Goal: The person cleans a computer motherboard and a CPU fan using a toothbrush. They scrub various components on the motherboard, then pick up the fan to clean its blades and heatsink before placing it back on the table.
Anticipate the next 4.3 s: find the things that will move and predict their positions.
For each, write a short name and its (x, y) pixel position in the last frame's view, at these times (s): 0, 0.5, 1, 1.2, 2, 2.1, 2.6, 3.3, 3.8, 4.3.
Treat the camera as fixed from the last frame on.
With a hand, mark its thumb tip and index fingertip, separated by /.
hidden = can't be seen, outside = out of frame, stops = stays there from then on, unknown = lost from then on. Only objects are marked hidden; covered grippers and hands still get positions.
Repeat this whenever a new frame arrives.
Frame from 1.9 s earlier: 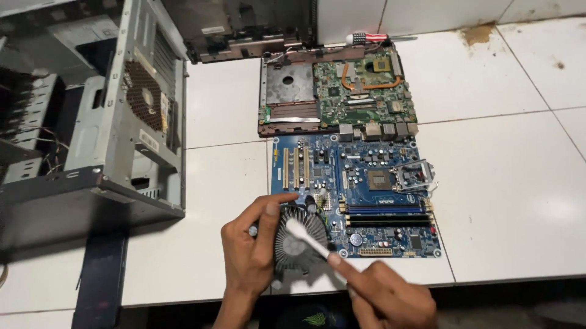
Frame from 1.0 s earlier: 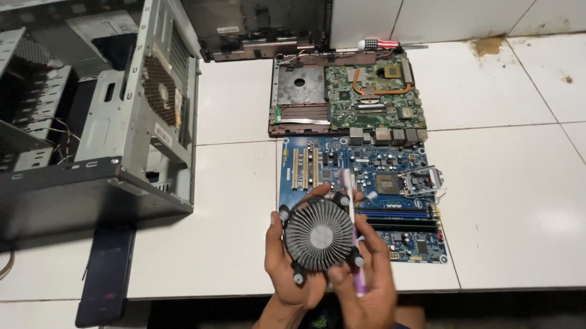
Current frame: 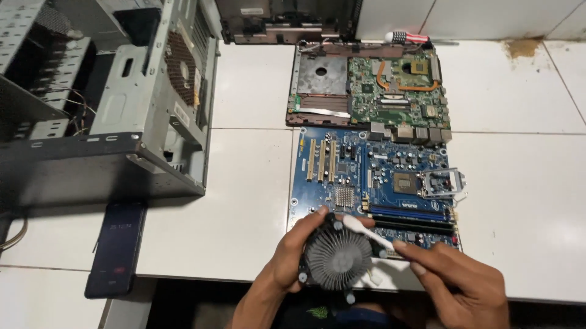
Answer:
round CPU cooler fan with heatsink: (337, 257) (333, 240) (330, 237) (318, 237) (328, 247) (329, 248) (339, 245) (346, 245) (340, 240) (343, 245)
white and purple toothbrush: (389, 245) (368, 250) (372, 283) (388, 284) (395, 265) (388, 268) (406, 250) (395, 263) (382, 271) (368, 269)
left hand: (324, 205)/(368, 223) (309, 193)/(358, 202) (301, 192)/(355, 197) (293, 195)/(343, 201) (305, 200)/(358, 210) (305, 200)/(358, 210) (312, 196)/(364, 212) (321, 198)/(369, 214) (315, 197)/(362, 209) (309, 200)/(356, 208)
right hand: (409, 268)/(397, 243) (391, 282)/(375, 257) (396, 296)/(385, 281) (406, 294)/(395, 277) (415, 267)/(403, 262) (418, 264)/(408, 259) (426, 269)/(412, 257) (415, 270)/(407, 259) (408, 275)/(402, 264) (401, 275)/(393, 263)

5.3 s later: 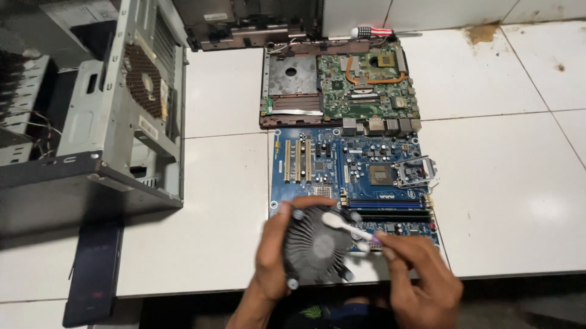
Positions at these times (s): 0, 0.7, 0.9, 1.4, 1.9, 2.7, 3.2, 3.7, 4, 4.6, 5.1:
round CPU cooler fan with heatsink: (318, 244) (305, 238) (300, 237) (314, 247) (315, 242) (317, 245) (320, 251) (286, 221) (334, 230) (323, 228) (327, 227)
white and purple toothbrush: (366, 236) (381, 251) (379, 260) (379, 261) (388, 264) (349, 265) (362, 244) (399, 253) (378, 254) (383, 234) (399, 233)
left hand: (286, 203)/(333, 205) (270, 195)/(321, 201) (267, 194)/(318, 199) (281, 199)/(333, 207) (281, 199)/(330, 205) (283, 201)/(330, 207) (290, 208)/(334, 211) (243, 194)/(293, 183) (303, 217)/(338, 191) (339, 264)/(330, 182) (337, 268)/(331, 178)
right hand: (384, 252)/(380, 241) (404, 263)/(397, 249) (407, 268)/(397, 252) (410, 263)/(401, 250) (406, 263)/(398, 252) (382, 264)/(371, 254) (386, 253)/(377, 242) (406, 271)/(407, 249) (355, 261)/(374, 234) (408, 243)/(391, 225) (422, 244)/(408, 228)

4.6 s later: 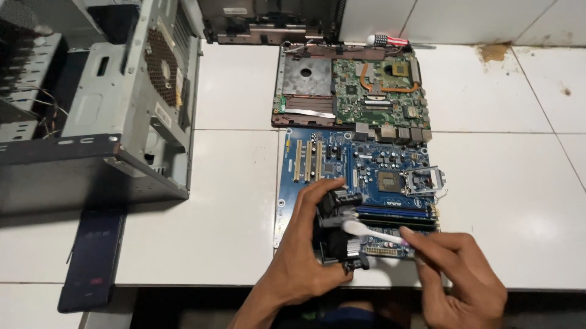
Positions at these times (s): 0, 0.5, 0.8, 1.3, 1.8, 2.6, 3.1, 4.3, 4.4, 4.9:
round CPU cooler fan with heatsink: (339, 230) (344, 229) (335, 229) (343, 238) (350, 236) (353, 241) (353, 243) (321, 241) (319, 243) (334, 254)
white and purple toothbrush: (396, 239) (410, 240) (408, 244) (414, 240) (405, 244) (418, 244) (422, 232) (384, 253) (378, 246) (388, 262)
left hand: (353, 267)/(348, 185) (353, 270)/(350, 181) (350, 271)/(343, 183) (352, 276)/(354, 192) (357, 267)/(362, 205) (351, 268)/(352, 204) (330, 272)/(354, 208) (293, 202)/(338, 195) (288, 204)/(337, 195) (306, 222)/(345, 205)
right hand: (420, 250)/(405, 232) (432, 252)/(420, 236) (429, 256)/(419, 239) (431, 251)/(418, 233) (421, 251)/(409, 233) (431, 253)/(416, 232) (432, 249)/(422, 227) (405, 250)/(389, 246) (397, 250)/(383, 243) (411, 262)/(392, 254)

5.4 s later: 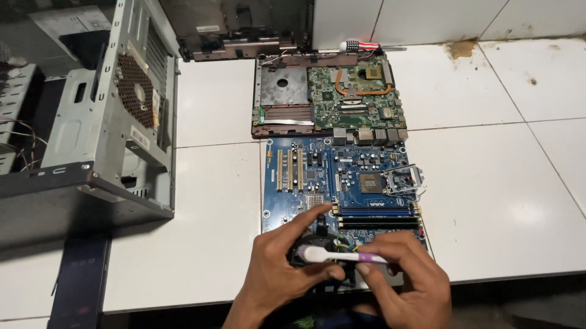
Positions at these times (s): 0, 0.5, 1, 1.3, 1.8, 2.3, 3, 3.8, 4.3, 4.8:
round CPU cooler fan with heatsink: (317, 256) (316, 237) (321, 246) (316, 242) (314, 236) (309, 232) (222, 197) stops
white and purple toothbrush: (358, 257) (339, 280) (358, 310) (381, 253) (368, 245) (368, 237) (448, 223) (389, 76) (356, 31) (429, 63)
red and white handled screwdriver: (365, 46) (365, 46) (365, 46) (365, 46) (365, 46) (365, 46) (365, 46) (365, 46) (359, 36) (421, 58)
left hand: (344, 274)/(327, 205) (344, 259)/(314, 196) (338, 274)/(322, 202) (318, 255)/(315, 219) (325, 246)/(313, 213) (314, 245)/(303, 210) (241, 202)/(207, 180) (222, 203)/(190, 174) unknown
right hand: (363, 262)/(362, 247) (346, 273)/(346, 261) (347, 304)/(352, 263) (403, 265)/(392, 240) (382, 271)/(372, 245) (371, 263)/(370, 243) (460, 242)/(461, 219) (393, 89)/(391, 85) (366, 37)/(361, 35) (432, 70)/(431, 65)

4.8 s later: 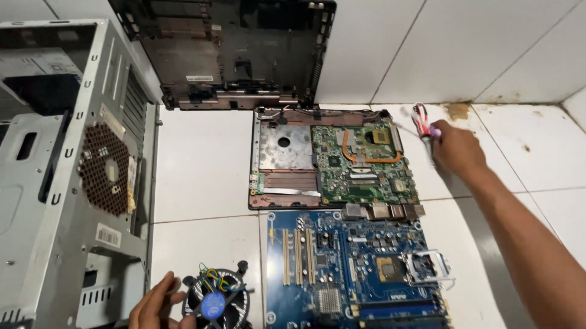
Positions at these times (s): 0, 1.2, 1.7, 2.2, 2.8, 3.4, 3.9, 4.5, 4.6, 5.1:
white and purple toothbrush: (428, 128) outside outside outside outside outside outside (373, 303) (381, 298) (351, 285)
red and white handled screwdriver: (423, 124) (444, 153) stops
left hand: (192, 313)/(168, 272) outside outside/(309, 323) outside/(298, 317) outside/(282, 310) outside/(273, 306) outside/(278, 307) outside/(290, 315) stops
right hand: (432, 135)/(429, 129) outside outside unknown

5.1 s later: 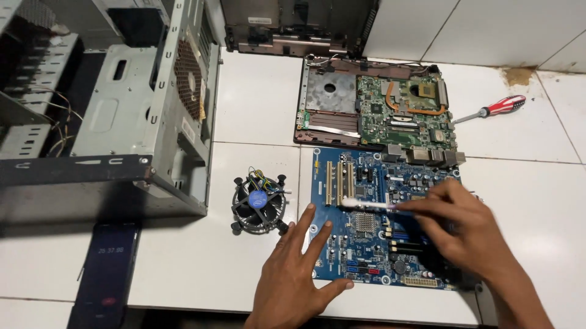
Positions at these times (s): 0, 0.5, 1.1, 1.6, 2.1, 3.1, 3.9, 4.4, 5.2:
white and purple toothbrush: (386, 207) (366, 189) (351, 163) (411, 167) (456, 211) (463, 230) (544, 234) (560, 242) (391, 261)
square gold CPU chip: (428, 90) (428, 90) (428, 90) (428, 90) (428, 90) (428, 90) (419, 87) (432, 141) (367, 229)
left hand: (352, 285)/(330, 223) (352, 282)/(331, 223) (353, 283)/(331, 223) (353, 280)/(332, 222) (352, 281)/(331, 223) (349, 279)/(330, 219) (408, 92)/(409, 82) (434, 148)/(443, 119) (361, 240)/(370, 207)
right hand: (424, 213)/(407, 197) (400, 201)/(379, 184) (386, 163)/(361, 160) (441, 174)/(419, 161) (485, 226)/(460, 210) (503, 253)/(485, 232) (558, 258)/(561, 240) (568, 267)/(567, 253) (399, 306)/(396, 272)

